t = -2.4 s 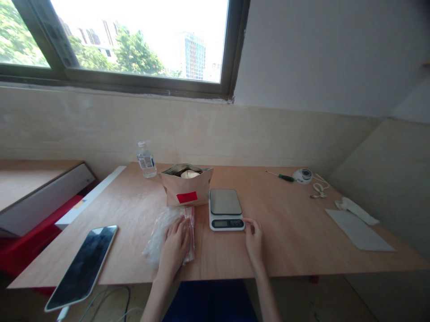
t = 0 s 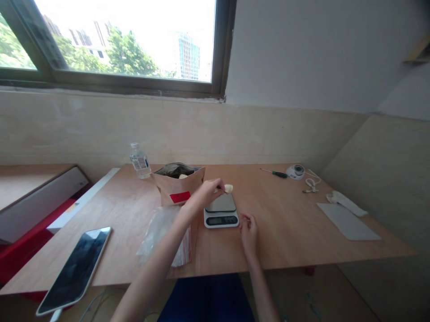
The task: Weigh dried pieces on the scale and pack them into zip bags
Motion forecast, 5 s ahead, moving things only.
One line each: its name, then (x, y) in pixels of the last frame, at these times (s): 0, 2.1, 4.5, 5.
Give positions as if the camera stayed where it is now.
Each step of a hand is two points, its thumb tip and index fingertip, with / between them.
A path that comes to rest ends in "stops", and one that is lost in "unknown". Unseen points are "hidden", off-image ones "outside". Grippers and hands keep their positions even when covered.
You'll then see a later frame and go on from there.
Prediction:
round pale dried piece: (228, 189) (221, 194) stops
left hand: (223, 193)/(224, 193) (182, 184)/(189, 181) (180, 189)/(177, 193) (178, 178)/(180, 180)

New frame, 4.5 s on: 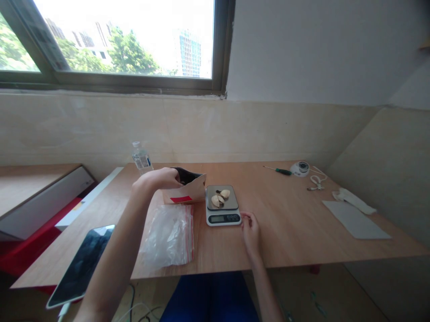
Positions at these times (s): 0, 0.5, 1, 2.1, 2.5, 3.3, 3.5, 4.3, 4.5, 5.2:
clear zip bag with red seal: hidden hidden hidden hidden hidden hidden (171, 233) (170, 233) (174, 230) (196, 227)
brown dried piece: hidden hidden (220, 185) (232, 200) stops
left hand: (181, 187)/(179, 191) (179, 176)/(181, 178) (216, 178)/(217, 174) (174, 233)/(178, 230) (176, 235)/(179, 233) (181, 237)/(181, 239) (183, 238)/(181, 240) (184, 236)/(183, 242) (188, 238)/(189, 242) (183, 223)/(186, 227)
right hand: (245, 216)/(241, 215) (245, 216)/(241, 215) (250, 214)/(243, 213) (242, 203)/(244, 201) (258, 219)/(255, 218) (255, 220)/(252, 218) (255, 219)/(251, 218) (217, 228)/(213, 227) (191, 234)/(190, 227) (231, 212)/(229, 204)

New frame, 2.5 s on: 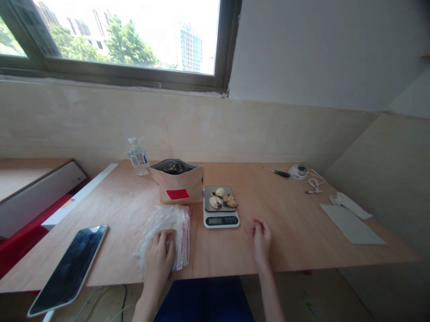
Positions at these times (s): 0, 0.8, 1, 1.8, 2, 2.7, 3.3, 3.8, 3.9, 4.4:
clear zip bag with red seal: hidden hidden (166, 234) (165, 235) (170, 232) (193, 230) (200, 227) (197, 224) stops
brown dried piece: (230, 201) (230, 201) (230, 201) (230, 201) (230, 201) (230, 201) (230, 198) (196, 224) stops
left hand: (172, 237)/(174, 235) (177, 239)/(177, 241) (179, 240)/(177, 242) (180, 238)/(178, 244) (185, 242)/(185, 246) (180, 227)/(182, 231) (192, 217)/(193, 220) (181, 215)/(185, 216) (176, 216)/(182, 217) (178, 218)/(181, 222)
right hand: (256, 222)/(253, 220) (253, 222)/(249, 220) (253, 222)/(249, 221) (214, 231)/(210, 230) (187, 237)/(187, 230) (229, 214)/(228, 206) (231, 204)/(230, 197) (221, 203)/(216, 197) (218, 203)/(216, 196) (214, 204)/(215, 202)

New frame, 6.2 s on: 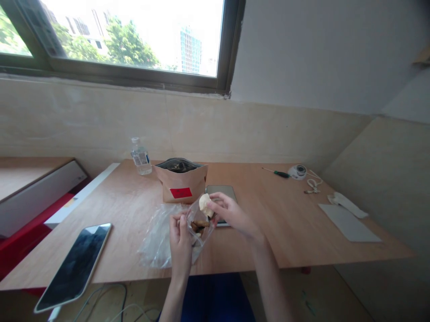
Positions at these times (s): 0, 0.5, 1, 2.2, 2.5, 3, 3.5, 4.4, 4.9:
clear zip bag with red seal: (200, 227) (197, 226) (201, 227) (213, 236) (205, 232) (213, 234) (216, 232) stops
round pale dried piece: (206, 204) (195, 215) (193, 222) (217, 237) (206, 236) (214, 237) (218, 234) stops
pale dried piece with dark edge: (198, 238) (200, 242) (212, 239) (225, 245) (216, 240) (224, 244) (226, 239) stops
left hand: (184, 216)/(188, 216) (179, 217)/(181, 220) (178, 219)/(178, 211) (193, 221)/(198, 226) (182, 223)/(186, 228) (190, 222)/(193, 222) (194, 222)/(194, 221) (200, 223)/(202, 222) (199, 223)/(200, 223)
right hand: (207, 202)/(206, 201) (208, 212)/(209, 199) (216, 218)/(207, 212) (233, 226)/(225, 230) (226, 233)/(221, 230) (235, 230)/(231, 227) (239, 222)/(236, 219) (241, 221)/(238, 220) (236, 221)/(236, 220)

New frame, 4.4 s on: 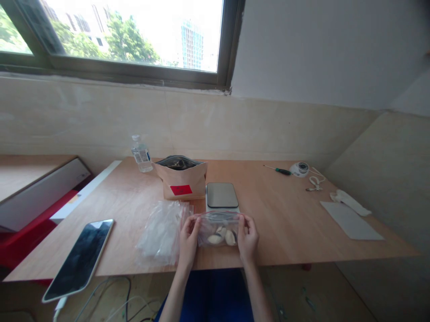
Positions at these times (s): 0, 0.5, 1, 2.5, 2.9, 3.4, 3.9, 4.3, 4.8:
clear zip bag with red seal: (219, 230) (217, 230) (221, 231) (209, 233) (208, 233) (206, 232) stops
round pale dried piece: (221, 232) (219, 230) (222, 231) hidden (214, 233) (211, 231) (205, 229) (204, 230) (211, 226)
pale dried piece with dark edge: (230, 237) (228, 237) (231, 240) hidden hidden (219, 240) (214, 236) (212, 237) (221, 233)
left hand: (199, 219)/(202, 219) (198, 219)/(200, 220) (202, 221)/(204, 220) (205, 226)/(207, 226) (200, 225)/(202, 225) (193, 224)/(197, 223) (185, 221)/(189, 226) (183, 221)/(187, 227) (179, 221)/(189, 223)
right hand: (241, 218)/(237, 217) (236, 218)/(235, 217) (230, 218)/(233, 206) (214, 223)/(212, 230) (217, 220)/(215, 230) (219, 221)/(219, 229) (225, 219)/(223, 225) (228, 220)/(227, 226) (230, 217)/(227, 220)

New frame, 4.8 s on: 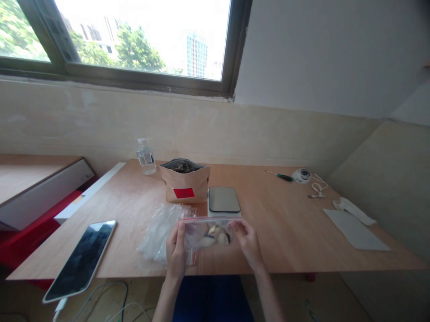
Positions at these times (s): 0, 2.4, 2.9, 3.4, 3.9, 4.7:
clear zip bag with red seal: (208, 234) (259, 214) (258, 212) (258, 212) (263, 211) (263, 211)
tan and dark dried piece cluster: hidden hidden hidden (212, 174) (230, 206) (227, 199)
left hand: (183, 224)/(192, 226) (186, 187)/(192, 188) (183, 178)/(187, 180) (201, 178)/(201, 180) (225, 208)/(229, 209) (221, 195)/(226, 190)
right hand: (233, 221)/(230, 225) (255, 216)/(263, 208) (255, 217)/(263, 208) (255, 215)/(262, 208) (231, 216)/(233, 200) (233, 200)/(233, 197)

